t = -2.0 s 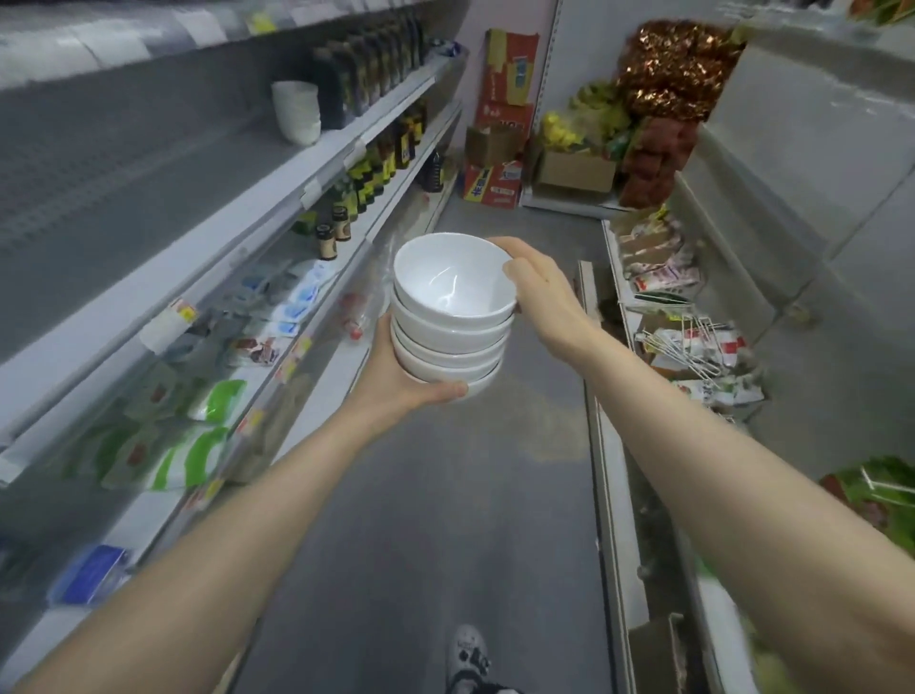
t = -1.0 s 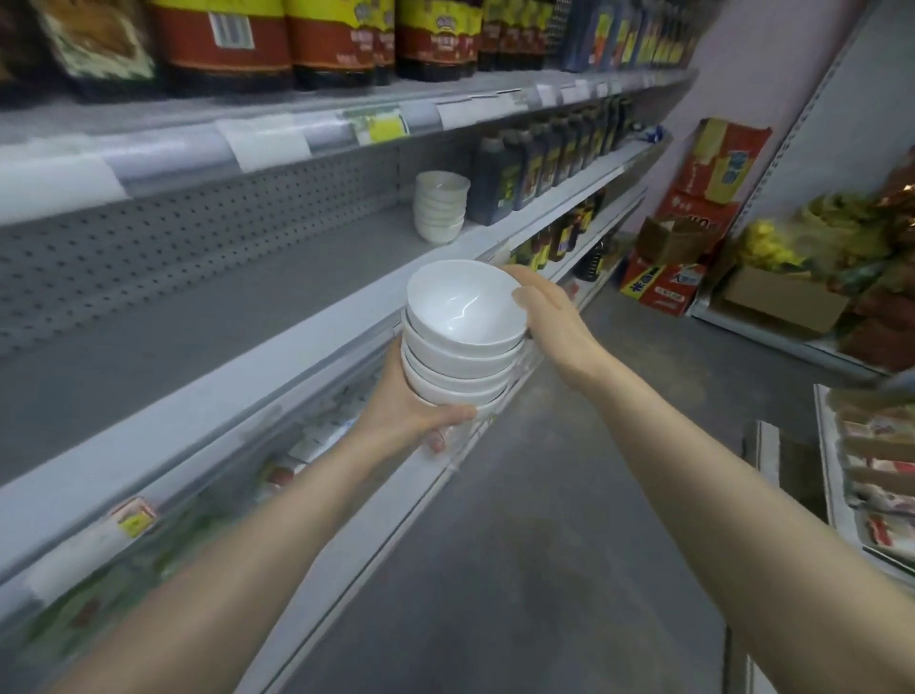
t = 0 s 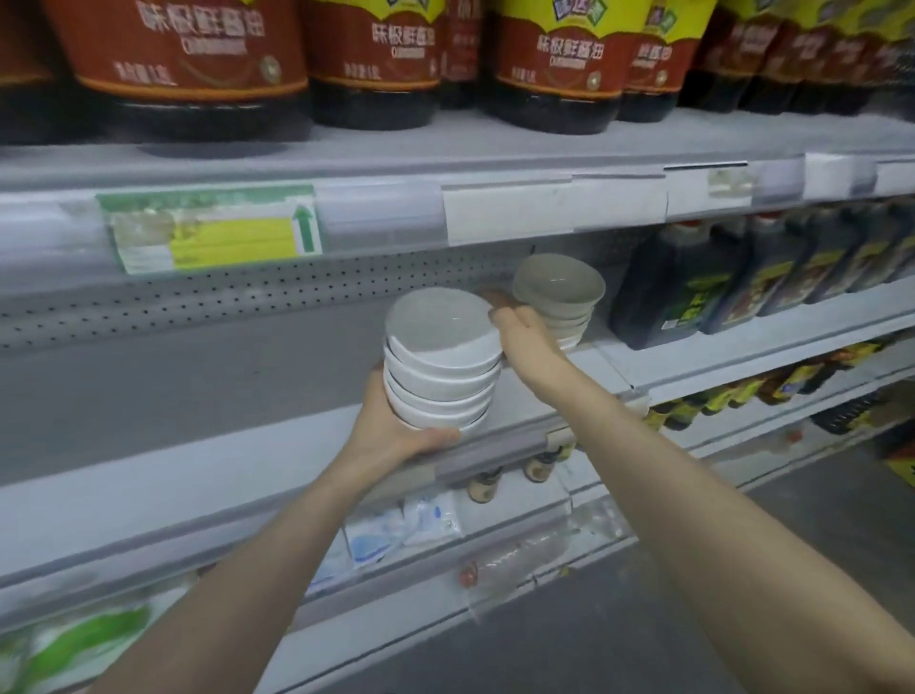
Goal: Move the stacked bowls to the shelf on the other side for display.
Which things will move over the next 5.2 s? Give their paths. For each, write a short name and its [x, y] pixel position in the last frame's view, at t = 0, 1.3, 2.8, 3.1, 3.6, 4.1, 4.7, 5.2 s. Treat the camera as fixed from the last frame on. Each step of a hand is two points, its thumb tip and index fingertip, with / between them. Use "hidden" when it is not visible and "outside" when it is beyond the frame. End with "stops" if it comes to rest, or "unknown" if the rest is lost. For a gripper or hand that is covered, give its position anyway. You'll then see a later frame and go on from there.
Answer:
stack of bright white bowls: [442, 359] [440, 325] [405, 352] stops
left hand: [458, 435]/[436, 357] [454, 384]/[415, 317] outside unknown
right hand: [496, 312]/[482, 325] [490, 285]/[475, 277] outside unknown

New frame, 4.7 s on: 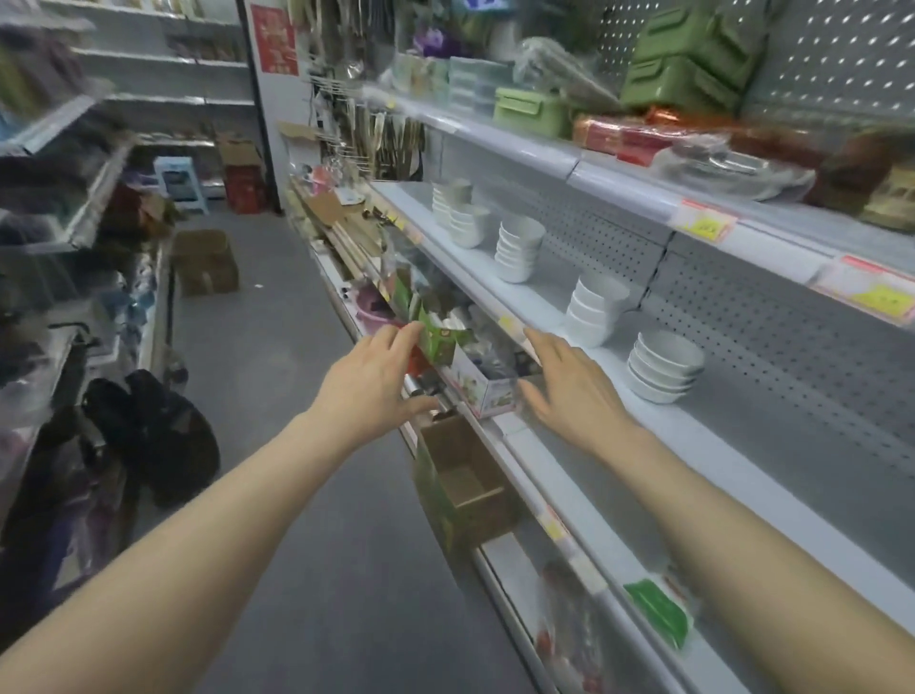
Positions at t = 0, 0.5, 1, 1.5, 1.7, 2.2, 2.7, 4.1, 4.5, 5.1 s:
stack of cream-white bowls: [450, 200] [450, 200] [450, 200] [450, 200] [450, 200] [451, 198] [449, 194] [368, 232] [335, 296] [402, 555]
left hand: [442, 399]/[420, 319] [408, 263]/[400, 217] [380, 211]/[378, 183] [408, 200]/[412, 178] [426, 200]/[430, 180] [436, 216]/[452, 210] [436, 213]/[451, 198] [337, 245]/[377, 233] [301, 308]/[353, 297] [344, 529]/[441, 573]
right hand: [524, 381]/[531, 328] [456, 249]/[466, 221] [423, 200]/[436, 182] [441, 175]/[455, 164] [447, 173]/[467, 167] [458, 180]/[475, 182] [459, 184]/[469, 181] [351, 222]/[375, 226] [294, 286]/[329, 294] [314, 579]/[385, 589]

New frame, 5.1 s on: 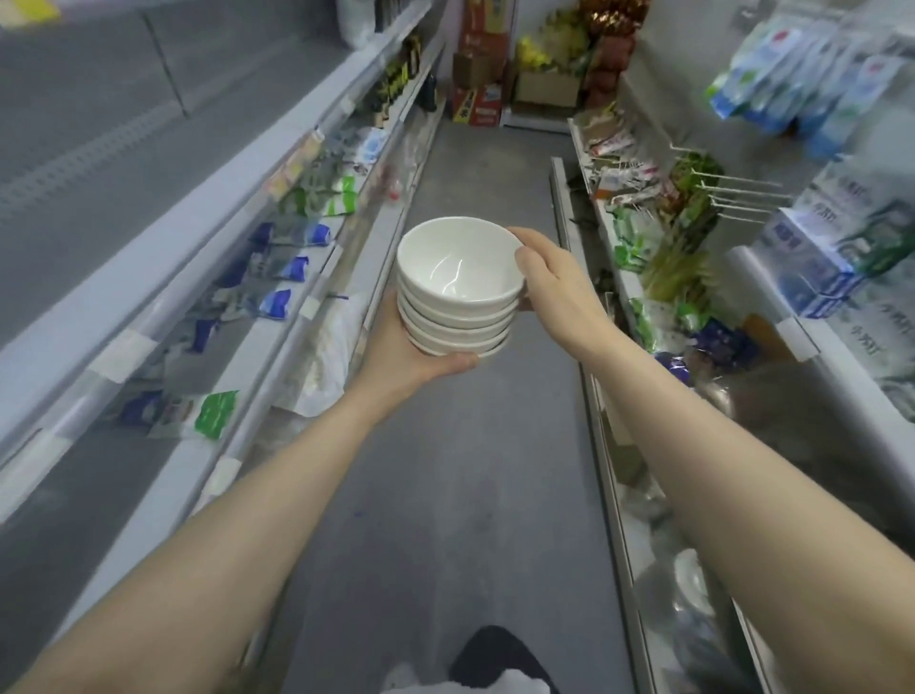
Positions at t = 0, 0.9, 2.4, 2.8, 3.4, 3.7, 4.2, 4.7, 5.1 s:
stack of cream-white bowls: [459, 286] [517, 123] [461, 26] [417, 1] [358, 15] [351, 15] [342, 22] [344, 20] [352, 12]
left hand: [479, 354]/[438, 282] [531, 158]/[496, 134] [472, 48]/[453, 28] [429, 26]/[411, 2] [372, 39]/[358, 28] [366, 34]/[337, 30] [356, 44]/[329, 35] [357, 39]/[332, 31] [349, 41]/[332, 33]
right hand: [523, 251]/[489, 234] [551, 99]/[533, 95] [476, 10]/[467, 10] outside [360, 1]/[353, 6] [345, 3]/[354, 2] [337, 6]/[340, 10] [340, 2]/[333, 11] [355, 12]/[346, 8]

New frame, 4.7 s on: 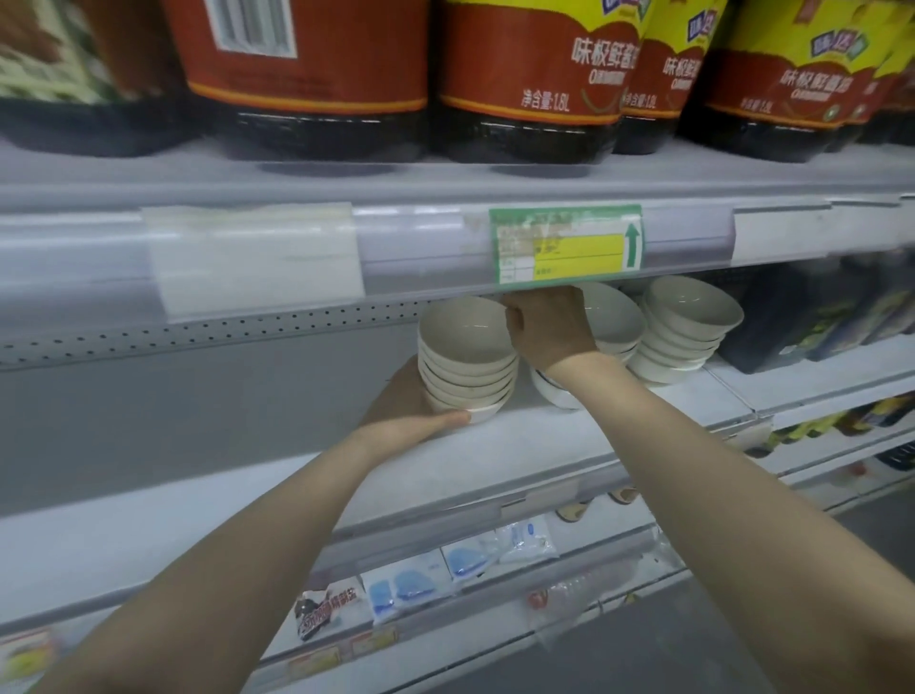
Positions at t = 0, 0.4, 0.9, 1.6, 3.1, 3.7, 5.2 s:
left hand: [474, 417]/[443, 354] [376, 432]/[373, 376] outside unknown
right hand: [514, 311]/[504, 312] [470, 374]/[468, 346] [172, 577]/[169, 482] unknown

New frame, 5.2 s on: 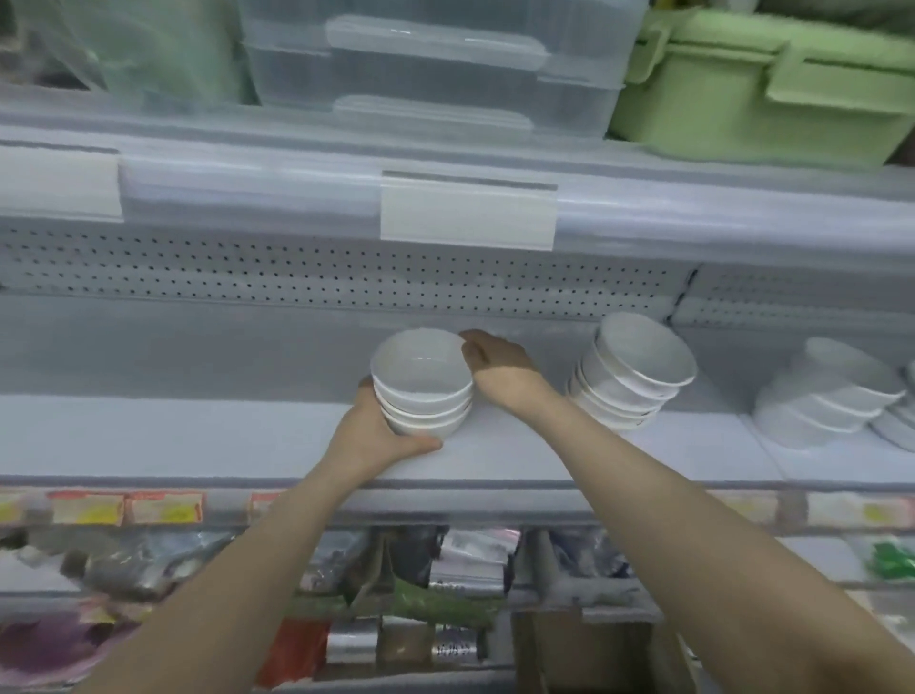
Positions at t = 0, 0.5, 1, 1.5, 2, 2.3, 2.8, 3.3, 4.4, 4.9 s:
short stack of white bowls: [423, 381] [463, 397] [732, 488] outside outside outside outside outside outside outside
left hand: [437, 443]/[389, 382] [474, 475]/[438, 376] [739, 599]/[699, 438] outside outside outside outside outside outside outside
right hand: [472, 342]/[458, 336] [533, 367]/[514, 368] [866, 485]/[813, 497] outside outside outside outside outside outside outside

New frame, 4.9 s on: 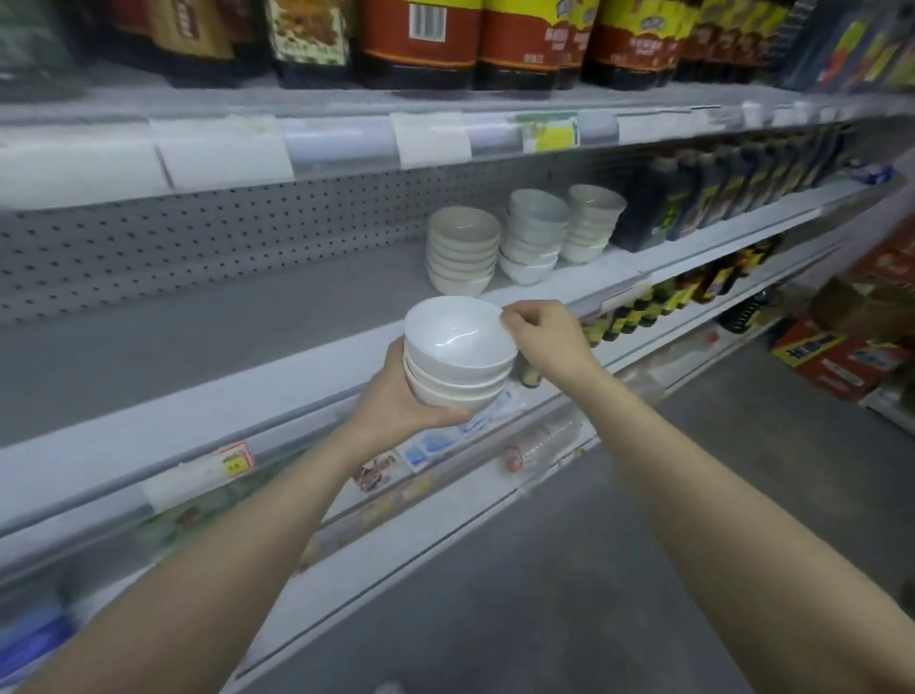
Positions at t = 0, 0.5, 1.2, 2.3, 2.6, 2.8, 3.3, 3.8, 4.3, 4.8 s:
short stack of white bowls: [459, 352] [389, 300] [382, 281] [385, 278] [385, 278] [385, 278] hidden hidden hidden hidden
left hand: [473, 417]/[433, 339] [402, 354]/[375, 305] [401, 324]/[357, 277] [308, 358]/[290, 316] [167, 540]/[138, 469] outside unknown
right hand: [513, 317]/[512, 337] [433, 272]/[420, 286] [422, 257]/[428, 269] [382, 296]/[365, 269] [301, 402]/[267, 356] [79, 597]/[21, 525] unknown

